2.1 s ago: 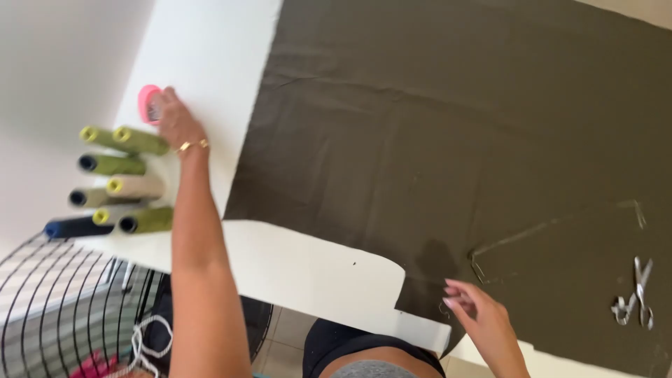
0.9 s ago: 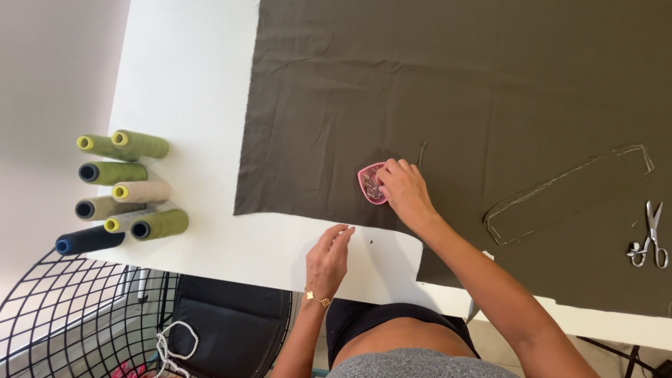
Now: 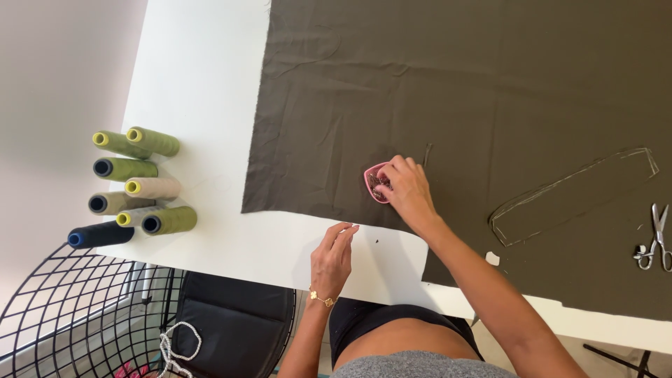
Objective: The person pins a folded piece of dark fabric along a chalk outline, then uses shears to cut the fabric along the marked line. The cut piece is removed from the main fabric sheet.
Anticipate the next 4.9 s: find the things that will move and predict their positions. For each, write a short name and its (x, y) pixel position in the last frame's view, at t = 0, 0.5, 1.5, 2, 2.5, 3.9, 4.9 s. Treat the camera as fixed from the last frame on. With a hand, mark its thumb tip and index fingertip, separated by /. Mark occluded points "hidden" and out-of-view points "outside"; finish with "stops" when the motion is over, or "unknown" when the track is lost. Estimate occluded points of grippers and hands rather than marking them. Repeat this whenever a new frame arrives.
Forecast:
small bunch of sewing pins: hidden (381, 183) (479, 186) stops
left hand: (348, 237)/(358, 230) (347, 236)/(358, 228) (459, 241)/(461, 232) (501, 229)/(487, 211) (503, 228)/(491, 228) (495, 229)/(496, 225) (494, 230)/(487, 230)
right hand: (378, 189)/(381, 180) (381, 188)/(385, 184) (493, 184)/(492, 178) (528, 195)/(524, 188) (530, 210)/(530, 206) (519, 222)/(518, 220) (490, 192)/(495, 190)

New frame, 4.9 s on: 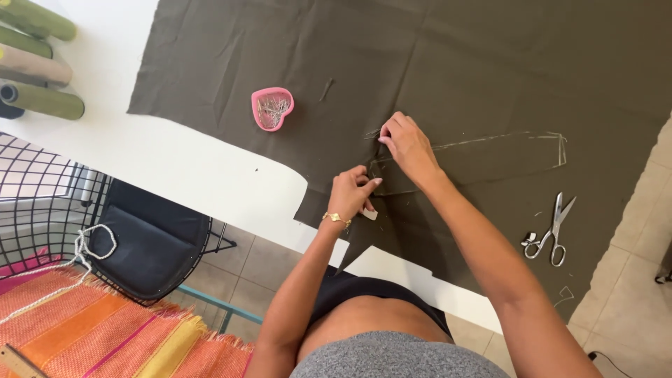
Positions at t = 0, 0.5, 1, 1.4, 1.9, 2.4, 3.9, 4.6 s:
chalk-marked dark fabric strip: (470, 160) (472, 160) (476, 160) (476, 160) (475, 162) (476, 162) (451, 161) (449, 159)
left hand: (377, 182)/(373, 182) (383, 190)/(377, 198) (382, 193)/(378, 198) (383, 191)/(380, 196) (387, 193)/(388, 191) (387, 191)/(387, 194) (418, 230)/(408, 225) (411, 195)/(412, 193)
right hand: (381, 141)/(385, 139) (393, 179)/(393, 171) (394, 183)/(395, 179) (390, 186)/(391, 182) (397, 182)/(397, 181) (394, 185)/(396, 184) (373, 147)/(373, 134) (418, 152)/(419, 152)

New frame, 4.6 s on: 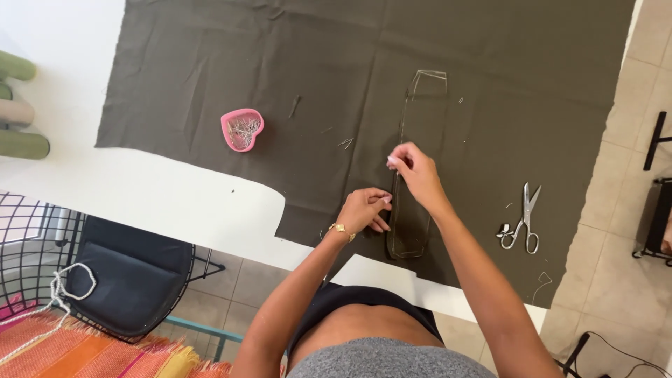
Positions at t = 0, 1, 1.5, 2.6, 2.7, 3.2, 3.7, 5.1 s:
chalk-marked dark fabric strip: (420, 163) (416, 163) (420, 161) (420, 161) (419, 161) (417, 164) (429, 176) (382, 200)
left hand: (388, 201)/(389, 198) (390, 200)/(392, 199) (403, 198)/(395, 192) (402, 200)/(399, 193) (398, 199)/(398, 195) (402, 203)/(395, 196) (415, 185)/(415, 186) (312, 201)/(310, 212)
right hand: (390, 159)/(392, 158) (327, 125)/(331, 123) (407, 184)/(411, 172) (407, 186)/(408, 186) (406, 186)/(407, 187) (442, 201)/(447, 188) (427, 256)/(434, 243) (349, 151)/(351, 147)

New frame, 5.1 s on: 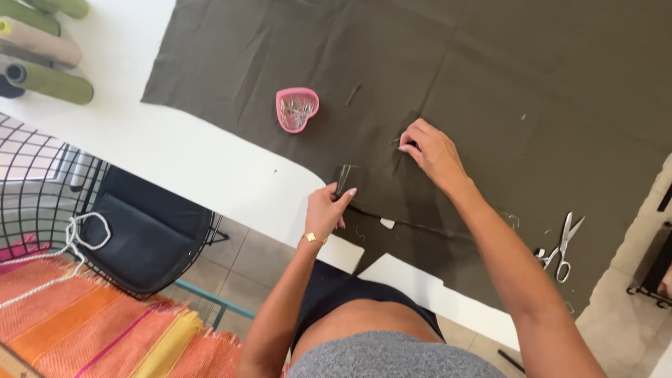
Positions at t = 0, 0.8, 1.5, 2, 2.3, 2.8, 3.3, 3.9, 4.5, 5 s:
chalk-marked dark fabric strip: (425, 205) (433, 215) (433, 215) (435, 214) (434, 213) (434, 213) (428, 210) stops
left hand: (352, 192)/(348, 203) (368, 209)/(360, 225) (369, 211)/(358, 221) (371, 208)/(363, 212) (367, 207)/(362, 210) (364, 205)/(358, 202) (340, 189)/(341, 186) (337, 181)/(343, 184) (343, 190)/(341, 189) (341, 193)/(338, 190)
right hand: (401, 149)/(404, 145) (382, 211)/(381, 209) (379, 213)/(376, 210) (377, 214)/(383, 210) (381, 212)/(392, 210) (381, 211)/(390, 205) (395, 146)/(396, 138) (369, 164)/(368, 161) (373, 176)/(369, 173) (353, 205)/(357, 191)

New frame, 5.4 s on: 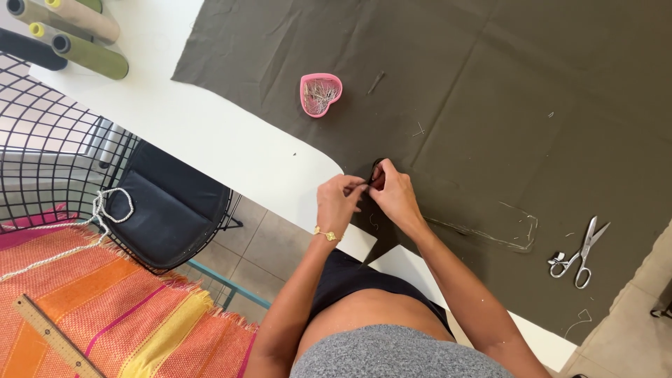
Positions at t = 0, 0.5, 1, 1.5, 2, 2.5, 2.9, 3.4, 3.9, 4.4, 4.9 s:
left hand: (366, 188)/(364, 182) (361, 179)/(357, 177) (361, 187)/(361, 180) (353, 180)/(351, 172) (370, 170)/(362, 164) (366, 167)/(358, 162) (364, 164)/(363, 160) (359, 162)/(361, 160) (364, 173)/(367, 168) (362, 167)/(367, 161) (360, 158)/(357, 144)
right hand: (368, 189)/(376, 179) (369, 191)/(372, 188) (371, 192)/(374, 190) (369, 191)/(372, 186) (419, 140)/(422, 134) (423, 142)/(426, 136) (372, 165)/(373, 162) (370, 178)/(370, 175) (371, 176)/(373, 174) stops

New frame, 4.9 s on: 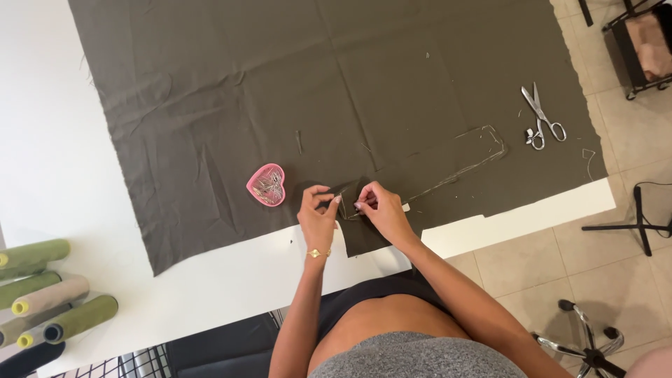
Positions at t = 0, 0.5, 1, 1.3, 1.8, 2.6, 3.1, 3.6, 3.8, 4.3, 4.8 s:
chalk-marked dark fabric strip: (422, 173) (425, 173) (429, 171) (429, 173) (429, 174) (434, 173) (434, 174) (440, 171) (439, 170) (425, 177) (423, 175)
left hand: (338, 199)/(327, 192) (338, 189)/(338, 189) (365, 192)/(361, 185) (360, 189)/(358, 185) (363, 191)/(359, 187) (368, 193)/(364, 186) (370, 193)/(364, 187) (379, 199)/(373, 191) (378, 197)/(370, 190) (353, 193)/(349, 179) (355, 197)/(351, 182)
right hand: (358, 207)/(361, 200) (367, 156)/(374, 149) (371, 186)/(373, 183) (375, 196)/(376, 193) (374, 196)/(377, 190) (379, 196)/(397, 193) (378, 196)/(394, 193) (388, 197)/(391, 184) (389, 198)/(388, 185) (401, 197)/(400, 189) (404, 212)/(408, 208)

